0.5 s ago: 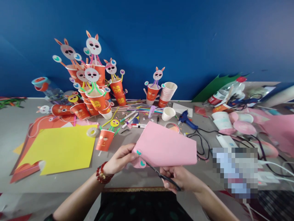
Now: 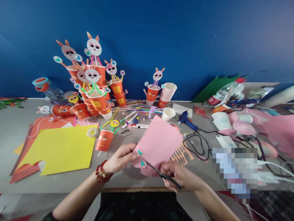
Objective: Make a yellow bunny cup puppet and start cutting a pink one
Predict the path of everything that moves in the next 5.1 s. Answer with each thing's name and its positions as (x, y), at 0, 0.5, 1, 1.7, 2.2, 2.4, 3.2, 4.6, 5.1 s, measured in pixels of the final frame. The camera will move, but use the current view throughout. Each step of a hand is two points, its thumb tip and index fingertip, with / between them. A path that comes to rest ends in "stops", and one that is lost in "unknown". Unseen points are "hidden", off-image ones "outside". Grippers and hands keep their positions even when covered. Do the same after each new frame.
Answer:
pink paper sheet with teal hearts: (158, 144) (150, 150) (148, 149) (148, 151) (148, 152) (148, 152) (146, 157) stops
black scissors: (162, 175) (160, 170) (156, 171) (156, 170) (156, 170) (156, 170) (157, 170) stops
left hand: (140, 153)/(138, 159) (133, 154)/(137, 152) (135, 152)/(139, 154) (136, 152)/(139, 153) (136, 152)/(139, 153) (136, 152)/(140, 153) (136, 148)/(142, 153) (140, 149)/(144, 156) (141, 148)/(144, 156)
right hand: (160, 183)/(169, 179) (159, 178)/(168, 174) (157, 179)/(162, 174) (155, 178)/(161, 175) (156, 178)/(162, 173) (157, 178)/(163, 172) (157, 179)/(164, 173) (161, 179)/(160, 173) (160, 178)/(162, 172)

